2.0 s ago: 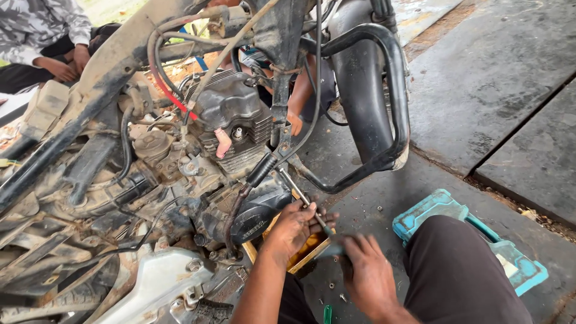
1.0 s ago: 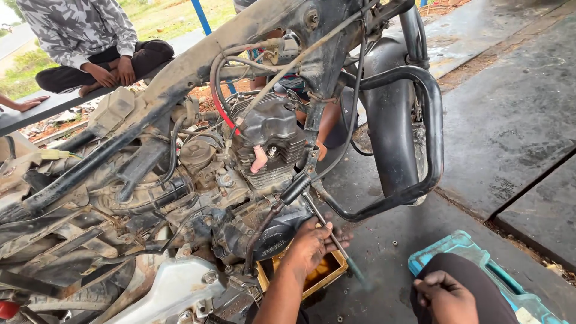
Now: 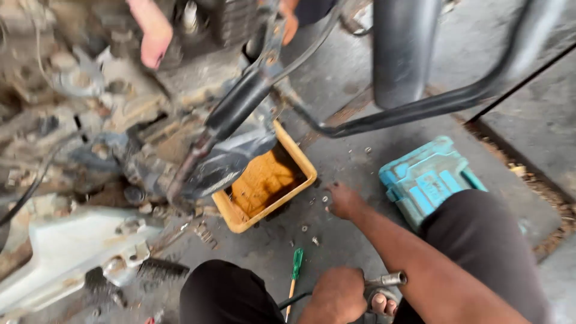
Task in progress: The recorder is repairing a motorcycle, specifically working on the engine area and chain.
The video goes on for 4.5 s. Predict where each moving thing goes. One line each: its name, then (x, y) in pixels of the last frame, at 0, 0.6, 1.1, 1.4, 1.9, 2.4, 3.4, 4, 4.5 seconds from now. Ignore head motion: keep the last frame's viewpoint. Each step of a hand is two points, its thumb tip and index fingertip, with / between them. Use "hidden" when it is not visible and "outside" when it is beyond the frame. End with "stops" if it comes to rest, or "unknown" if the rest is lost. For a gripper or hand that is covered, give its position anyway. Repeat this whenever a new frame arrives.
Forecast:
T-handle socket wrench: (347, 287) (326, 290) (322, 227) (343, 223) (327, 190) (317, 193) (311, 194) (326, 187) (326, 183)
left hand: (355, 295)/(354, 288) (339, 305)/(337, 286) (338, 230)/(326, 210) (337, 194)/(329, 184) (301, 148)/(295, 143) (309, 156)/(296, 143) (333, 188)/(305, 181) (326, 178)/(316, 170) (320, 168)/(308, 160)
right hand: (328, 208)/(327, 190) (308, 222)/(308, 221) (347, 246)/(322, 236) (393, 298)/(359, 249) (344, 207)/(335, 205) (332, 211)/(325, 212) (328, 210)/(321, 211) (336, 205)/(327, 201) (341, 197)/(332, 195)

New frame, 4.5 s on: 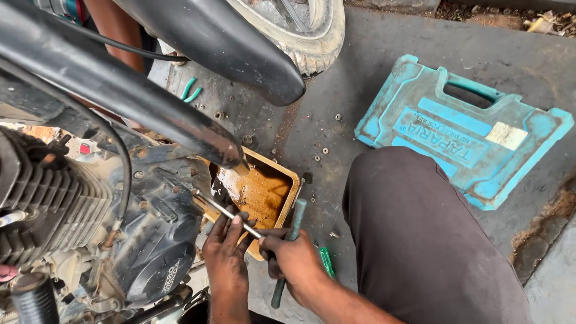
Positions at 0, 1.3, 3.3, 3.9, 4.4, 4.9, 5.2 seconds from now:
T-handle socket wrench: (250, 229) (246, 234) hidden hidden (320, 211) (315, 202) (175, 222)
left hand: (236, 219)/(232, 209) (243, 238)/(241, 230) (178, 225)/(171, 219) (175, 216)/(147, 204) (143, 249)/(132, 246) (171, 256)/(149, 241) (170, 253)/(152, 240)

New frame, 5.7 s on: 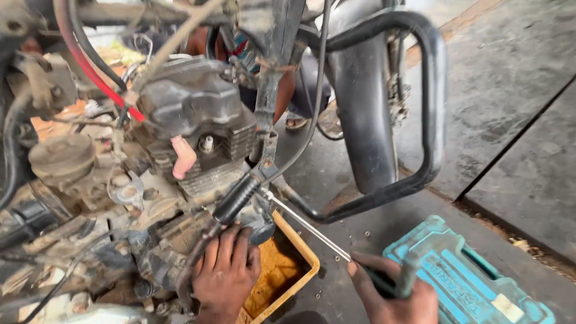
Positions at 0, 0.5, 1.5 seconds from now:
T-handle socket wrench: (331, 245) (326, 240) (328, 273)
left hand: (243, 242)/(243, 230) (249, 239)/(246, 228) (287, 316)/(277, 289)
right hand: (353, 268)/(359, 257) (341, 261)/(345, 254) (342, 301)/(342, 288)

